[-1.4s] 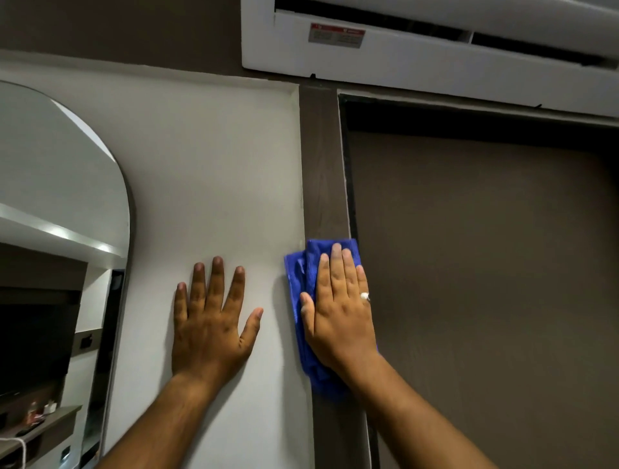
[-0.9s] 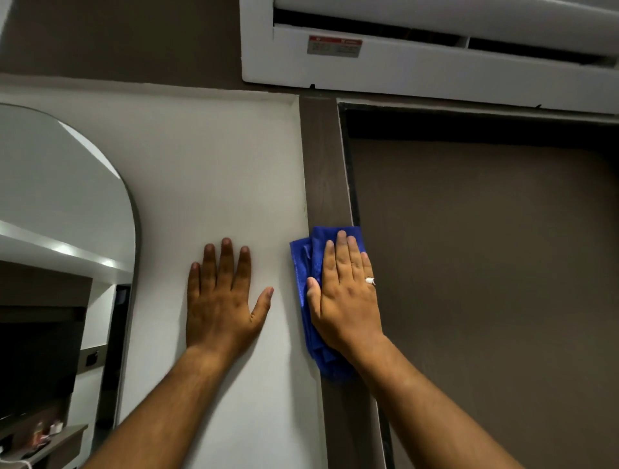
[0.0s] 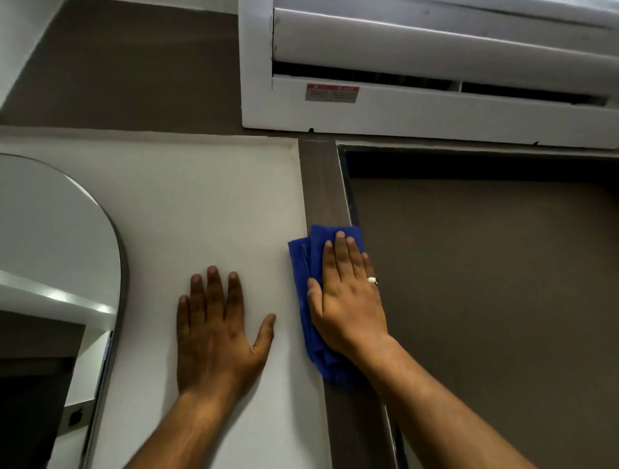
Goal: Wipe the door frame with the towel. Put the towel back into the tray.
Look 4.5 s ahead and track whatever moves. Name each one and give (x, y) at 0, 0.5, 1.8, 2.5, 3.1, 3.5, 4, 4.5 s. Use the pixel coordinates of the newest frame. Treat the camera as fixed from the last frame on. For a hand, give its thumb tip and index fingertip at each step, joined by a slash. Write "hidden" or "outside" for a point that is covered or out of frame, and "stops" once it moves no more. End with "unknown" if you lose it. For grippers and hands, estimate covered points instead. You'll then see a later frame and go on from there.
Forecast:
blue folded towel: (330, 302) (322, 244) (322, 247) (338, 370) outside outside outside hidden
left hand: (269, 318)/(229, 270) (271, 319)/(229, 268) (270, 338)/(236, 285) (275, 425)/(243, 367) outside outside outside unknown
right hand: (312, 281)/(331, 239) (306, 229)/(324, 195) (308, 232)/(324, 197) (322, 372)/(344, 319) outside/(417, 449) outside outside unknown

